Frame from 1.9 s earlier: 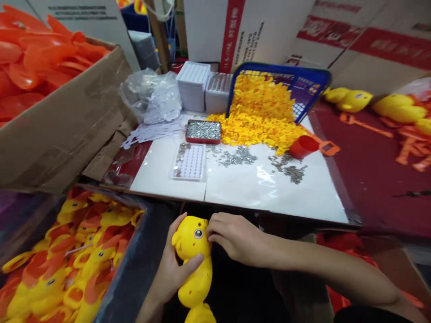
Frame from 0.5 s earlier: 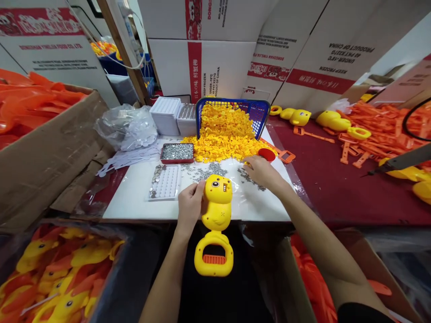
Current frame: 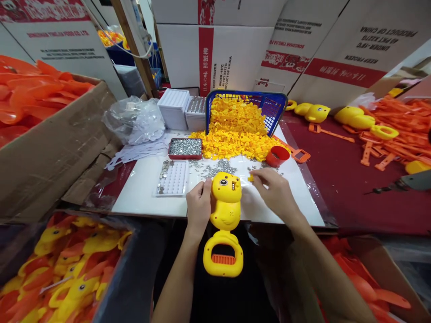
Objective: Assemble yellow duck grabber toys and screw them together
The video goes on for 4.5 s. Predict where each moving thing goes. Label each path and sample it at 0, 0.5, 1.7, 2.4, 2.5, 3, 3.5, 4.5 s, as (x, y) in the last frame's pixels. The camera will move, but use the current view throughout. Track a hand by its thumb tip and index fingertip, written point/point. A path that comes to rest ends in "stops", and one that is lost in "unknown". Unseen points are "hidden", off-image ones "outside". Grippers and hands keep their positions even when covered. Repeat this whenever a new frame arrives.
yellow duck grabber body: (225, 218) (223, 217) (232, 232) stops
small yellow battery cover: (251, 179) (253, 196) (238, 196) (241, 196) hidden hidden hidden hidden
left hand: (210, 179)/(205, 199) (224, 185)/(212, 188) (238, 211)/(236, 191) (239, 210)/(233, 190) (238, 210)/(237, 195) (235, 206)/(241, 198) (236, 208)/(239, 199) (240, 199)/(246, 199)
right hand: (256, 176)/(248, 173) (250, 197)/(249, 196) (241, 215)/(229, 203) (248, 209)/(234, 200) (254, 192)/(244, 184) (262, 176)/(258, 176) (267, 181)/(263, 178) outside/(426, 165)

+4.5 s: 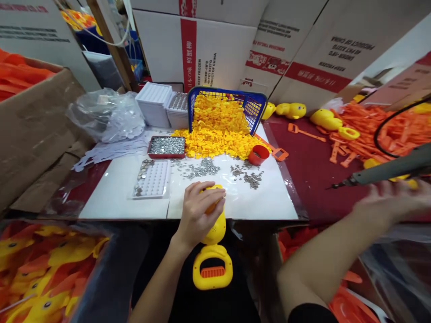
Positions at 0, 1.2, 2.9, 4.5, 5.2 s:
yellow duck grabber body: (214, 231) (247, 233) (236, 225) (245, 280) (206, 274)
grey electric screwdriver: (394, 169) (363, 191) outside (397, 163) (397, 163)
orange scoop beak half: hidden hidden hidden (289, 264) (231, 233)
left hand: (220, 196)/(226, 196) (255, 206)/(258, 208) (251, 216)/(237, 184) (259, 263)/(247, 222) (220, 246)/(211, 218)
right hand: outside/(378, 160) (332, 187)/(330, 182) (341, 190)/(337, 185) (298, 242)/(297, 233) (234, 214)/(240, 214)

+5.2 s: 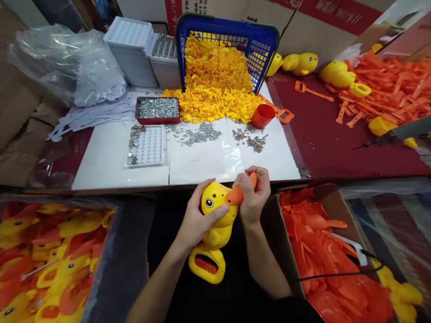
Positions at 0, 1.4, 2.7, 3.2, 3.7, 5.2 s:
yellow duck grabber body: (215, 229) (210, 222) hidden (234, 178) (229, 182) (228, 185)
orange scoop beak half: (238, 193) (255, 204) hidden (272, 143) (258, 142) (242, 146)
orange scoop beak half: hidden hidden hidden hidden (76, 142) (211, 153)
left hand: (227, 204)/(215, 182) (241, 242)/(192, 205) (111, 189)/(121, 156) unknown
right hand: (241, 175)/(246, 174) (240, 228)/(221, 183) unknown

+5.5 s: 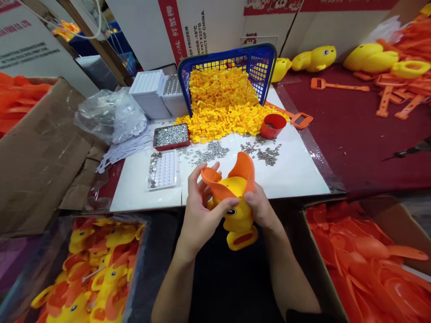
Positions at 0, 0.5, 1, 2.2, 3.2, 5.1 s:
yellow duck grabber body: (238, 214) (232, 207) (235, 220) (235, 231) (216, 242) (233, 177)
orange scoop beak half: (244, 170) (246, 183) (267, 222) (266, 233) (287, 321) (281, 166)
orange scoop beak half: (215, 184) (209, 194) (210, 229) (208, 253) (288, 249) (266, 147)
left hand: (236, 195)/(205, 165) (233, 212)/(204, 173) (241, 253)/(211, 194) (236, 268)/(216, 210) (271, 302)/(266, 290) (198, 165)/(199, 166)
right hand: (242, 191)/(224, 183) (238, 208)/(223, 183) (245, 269)/(233, 196) (243, 285)/(226, 201) (299, 254)/(270, 247) unknown

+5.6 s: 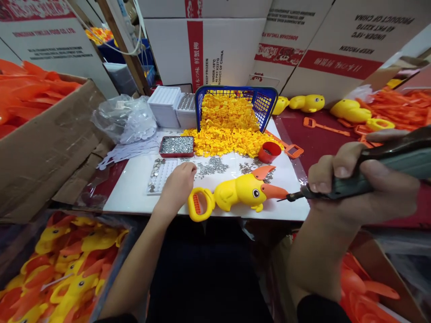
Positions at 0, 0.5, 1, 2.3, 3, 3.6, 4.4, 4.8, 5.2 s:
grey electric screwdriver: (374, 173) (401, 185) (381, 179) (371, 183) (391, 190) (395, 193) (342, 161) (321, 154) (325, 151)
left hand: (193, 170)/(198, 174) (195, 169)/(201, 170) (195, 173)/(201, 167) (216, 194)/(212, 197) (279, 219)/(273, 220) (284, 219)/(275, 211) (275, 203)/(255, 174) (272, 200)/(254, 173) (270, 200)/(252, 174)
right hand: (352, 171)/(374, 144) (367, 177)/(389, 155) (354, 178)/(379, 158) (356, 184)/(374, 161) (359, 190)/(395, 178) (363, 194)/(389, 181) (316, 160)/(328, 150) (300, 156)/(303, 156) (289, 161)/(299, 152)

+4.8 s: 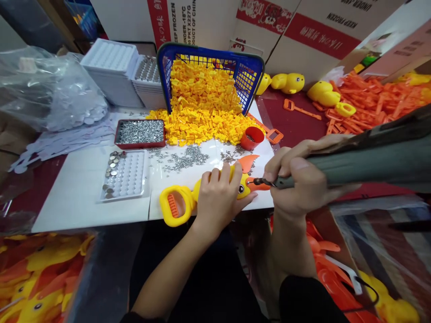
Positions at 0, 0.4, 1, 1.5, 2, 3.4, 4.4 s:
grey electric screwdriver: (360, 164) (368, 156) (365, 177) (416, 202) hidden hidden (361, 117)
left hand: (255, 193)/(237, 164) (254, 192)/(235, 165) (173, 167)/(175, 171) (194, 181)/(198, 174) (258, 213)/(257, 213) (263, 209)/(255, 187) (250, 186)/(238, 163)
right hand: (306, 156)/(305, 154) (287, 161)/(303, 149) (343, 175)/(364, 148) (378, 195)/(425, 167) unknown

